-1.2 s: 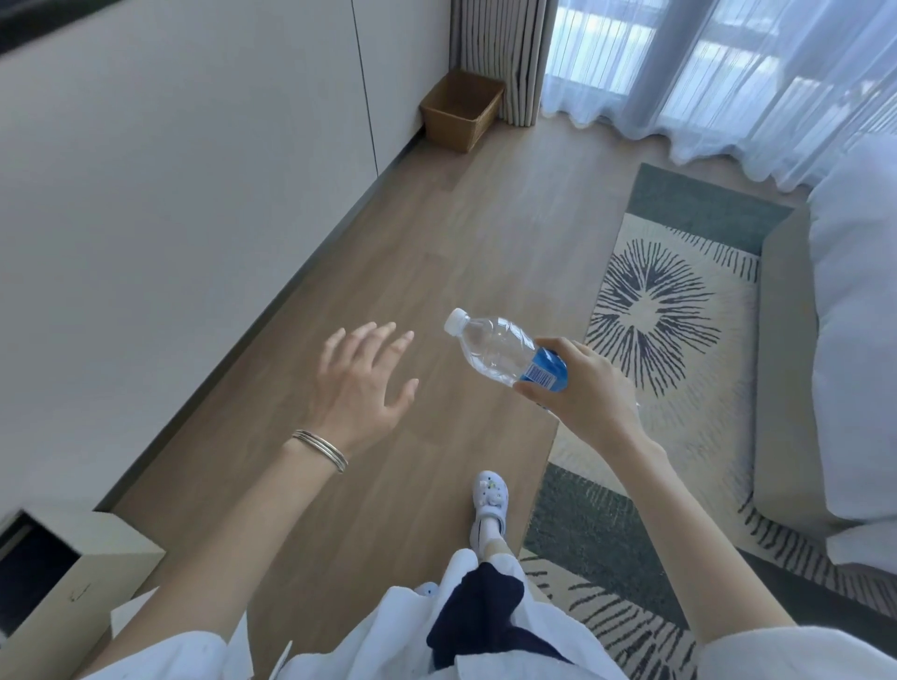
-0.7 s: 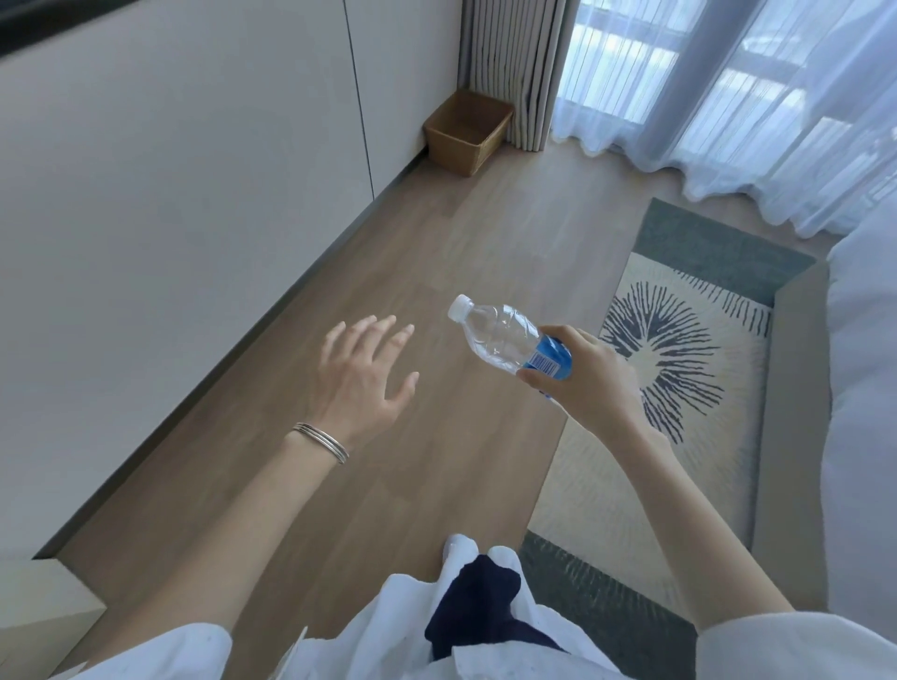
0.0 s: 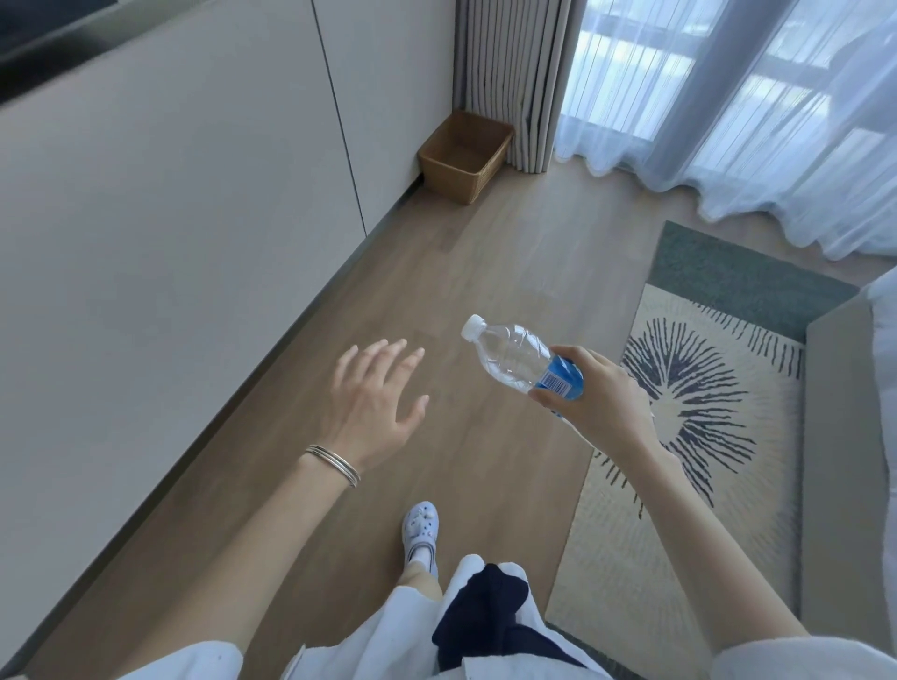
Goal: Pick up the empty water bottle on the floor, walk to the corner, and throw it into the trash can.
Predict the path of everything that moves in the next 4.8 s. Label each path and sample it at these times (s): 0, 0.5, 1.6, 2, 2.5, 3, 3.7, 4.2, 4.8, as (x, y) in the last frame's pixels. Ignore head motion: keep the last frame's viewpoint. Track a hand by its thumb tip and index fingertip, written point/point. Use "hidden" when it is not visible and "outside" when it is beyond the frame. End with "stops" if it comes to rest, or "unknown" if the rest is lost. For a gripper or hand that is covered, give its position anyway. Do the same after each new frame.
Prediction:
clear plastic water bottle with blue label: (545, 370) (518, 230) (572, 99) (552, 46) (535, 23) outside outside outside (469, 100)
left hand: (419, 393)/(411, 360) (416, 243)/(413, 223) (498, 110)/(489, 104) (484, 56)/(476, 53) (476, 27)/(469, 26) outside/(485, 2) outside outside (455, 113)/(449, 116)
right hand: (530, 387)/(549, 350) (506, 242)/(524, 218) (564, 105)/(573, 94) (544, 50)/(553, 41) (527, 25)/(537, 18) outside outside outside (467, 101)/(469, 99)

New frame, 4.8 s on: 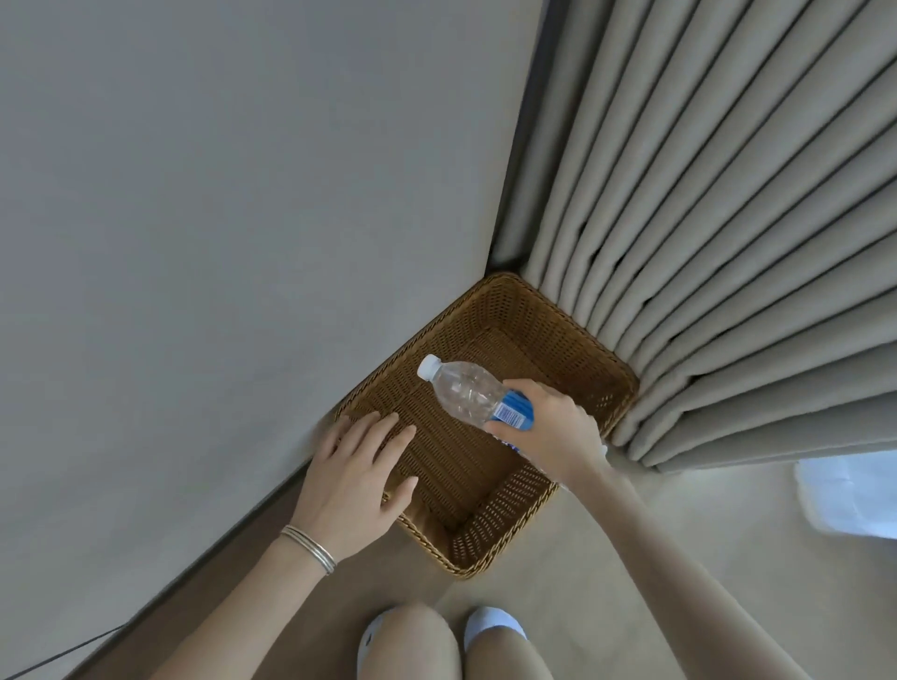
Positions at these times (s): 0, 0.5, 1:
clear plastic water bottle with blue label: (499, 402) (459, 417) (453, 416)
left hand: (412, 477)/(404, 441) (407, 454)/(402, 433) (407, 453)/(403, 431)
right hand: (484, 419)/(504, 382) (449, 428)/(463, 402) (449, 430)/(459, 404)

